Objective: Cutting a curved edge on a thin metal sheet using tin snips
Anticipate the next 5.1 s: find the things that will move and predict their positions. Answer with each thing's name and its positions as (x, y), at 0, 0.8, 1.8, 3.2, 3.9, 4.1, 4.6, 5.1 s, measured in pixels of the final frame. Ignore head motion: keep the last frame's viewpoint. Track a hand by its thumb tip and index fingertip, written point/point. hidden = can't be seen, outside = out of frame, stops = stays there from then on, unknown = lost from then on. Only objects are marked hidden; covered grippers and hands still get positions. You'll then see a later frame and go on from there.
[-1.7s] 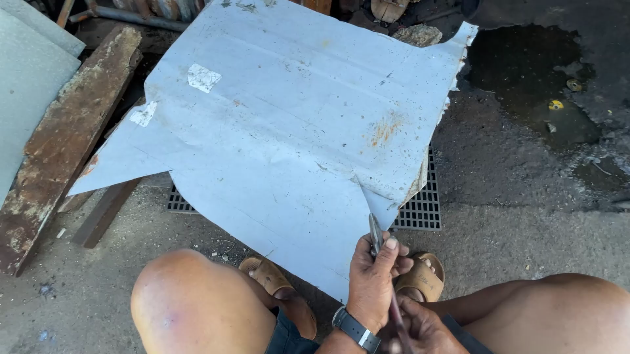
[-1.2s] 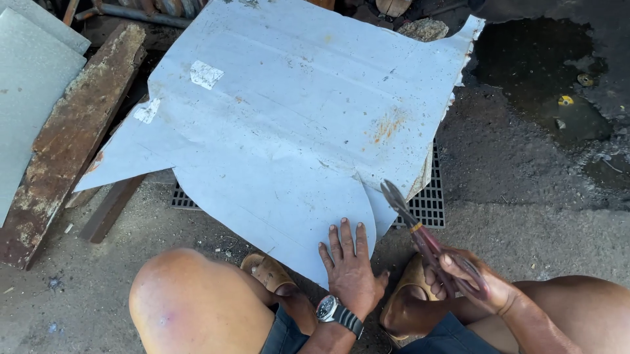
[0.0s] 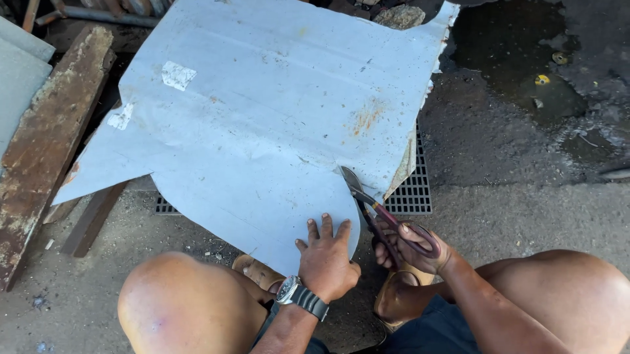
red-handled tin snips: (379, 210) (369, 212) (359, 215) (353, 213) (354, 213) (355, 214) (355, 218) (351, 219)
left hand: (349, 266)/(345, 221) (346, 266)/(350, 224) (397, 310)/(388, 278) (366, 243)/(355, 231) (367, 240)/(351, 231) (369, 241)/(354, 229) (369, 246)/(358, 241) (333, 258)/(361, 254)
right hand: (404, 223)/(377, 230) (380, 235)/(367, 224) (361, 240)/(363, 223) (373, 220)/(354, 216) (375, 220)/(355, 221) (376, 222)/(357, 219) (381, 226)/(361, 238) (363, 244)/(357, 226)

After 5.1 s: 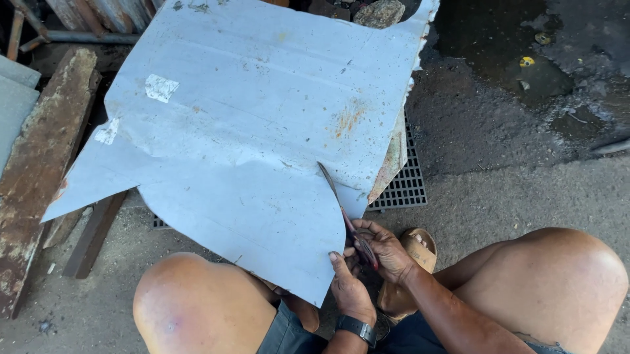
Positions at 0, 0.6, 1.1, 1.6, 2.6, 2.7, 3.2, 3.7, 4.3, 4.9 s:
red-handled tin snips: (346, 216) (353, 209) (354, 209) (351, 212) (348, 210) (347, 210) (354, 205) stops
large pale blue metal sheet: (254, 136) (259, 136) (261, 132) (262, 130) (262, 130) (262, 130) (262, 130) (269, 126) (270, 131) (267, 133)
left hand: (330, 258)/(358, 251) (343, 254)/(370, 247) (347, 253)/(370, 244) (375, 244)/(361, 230) (367, 238)/(355, 234) (367, 238)/(355, 236) (394, 300)/(379, 271) (347, 256)/(339, 209) (346, 252)/(347, 222) (339, 255)/(345, 222)
right hand: (360, 240)/(354, 223) (360, 231)/(361, 222) (361, 230)/(360, 224) (354, 235)/(357, 229) (372, 214)/(357, 227) (372, 214)/(358, 228) (372, 208)/(362, 216) (370, 211)/(360, 208) (379, 239)/(365, 213) (360, 228)/(359, 219)

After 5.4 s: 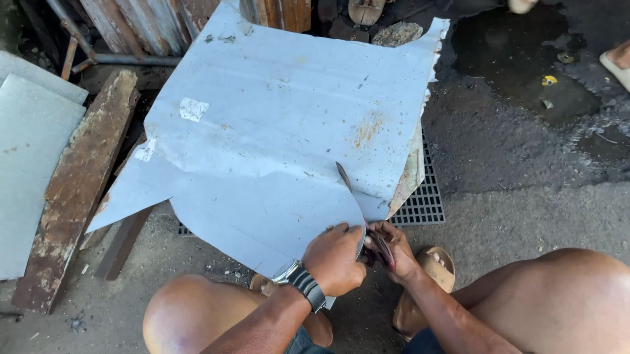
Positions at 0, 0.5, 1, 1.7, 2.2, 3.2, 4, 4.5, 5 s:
left hand: (352, 265)/(356, 237) (359, 278)/(361, 233) (399, 285)/(368, 282) (394, 260)/(393, 250) (386, 251)/(378, 237) (376, 263)/(378, 251) (305, 289)/(325, 296) (315, 284)/(330, 286) (384, 272)/(351, 228)
right hand: (366, 241)/(367, 231) (374, 238)/(373, 229) (365, 245)/(366, 236) (394, 234)/(367, 231) (396, 223)/(373, 224) (386, 223)/(366, 234) (381, 238)/(375, 222) stops

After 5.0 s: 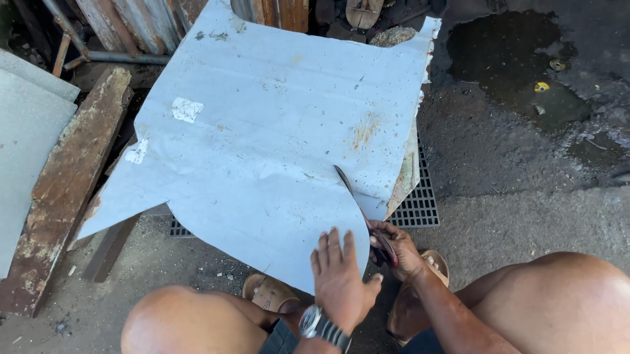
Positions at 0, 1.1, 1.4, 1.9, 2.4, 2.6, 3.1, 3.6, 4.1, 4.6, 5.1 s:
red-handled tin snips: (365, 219) (362, 214) (355, 217) (357, 217) (353, 219) (353, 222) (354, 223) (356, 223) (354, 211) (352, 211) (354, 216)
left hand: (378, 277)/(346, 232) (351, 272)/(348, 225) (344, 269)/(344, 233) (347, 263)/(350, 228) (373, 281)/(363, 237) (387, 347)/(395, 328) (378, 264)/(361, 255) (379, 260)/(383, 249) (367, 268)/(379, 271) (362, 269)/(374, 271) (381, 292)/(381, 283)
right hand: (373, 239)/(368, 225) (375, 234)/(366, 234) (364, 238)/(359, 225) (358, 239)/(356, 228) (361, 242)/(356, 228) (356, 242)/(354, 229) (357, 243)/(354, 232) (382, 231)/(354, 231) (360, 223)/(353, 233) (361, 223)/(355, 231) (374, 224)/(355, 225)

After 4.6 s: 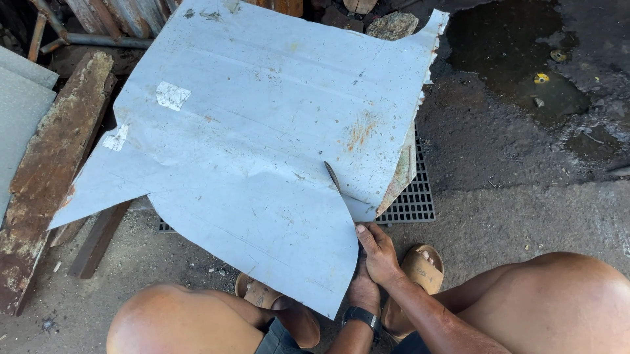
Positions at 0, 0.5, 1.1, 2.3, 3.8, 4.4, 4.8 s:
left hand: (360, 270)/(372, 271) (379, 295)/(379, 285) (358, 279)/(333, 229) (345, 268)/(347, 235) (348, 275)/(351, 238) (340, 274)/(349, 240) (340, 277)/(353, 235)
right hand: (358, 224)/(352, 231) (372, 225)/(352, 225) (364, 235)/(358, 218) (356, 236)/(353, 221) (363, 219)/(354, 227) (378, 221)/(352, 220) (359, 232)/(357, 224)

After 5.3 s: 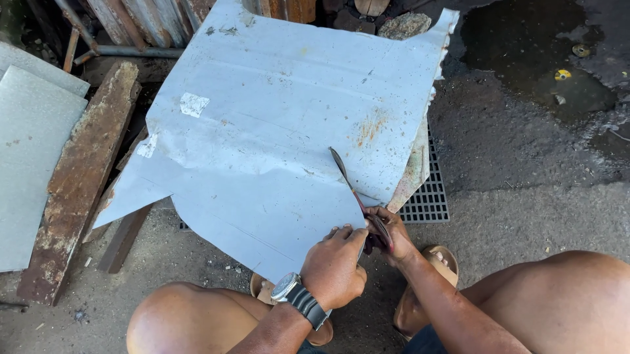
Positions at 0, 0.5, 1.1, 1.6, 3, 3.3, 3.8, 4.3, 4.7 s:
right hand: (365, 221)/(362, 215) (365, 222)/(362, 216) (379, 215)/(355, 213) (368, 214)/(360, 218) (365, 217)/(365, 214) (393, 205)/(374, 206) (373, 207)/(368, 213) (393, 206)/(367, 201) (371, 206)/(362, 206)

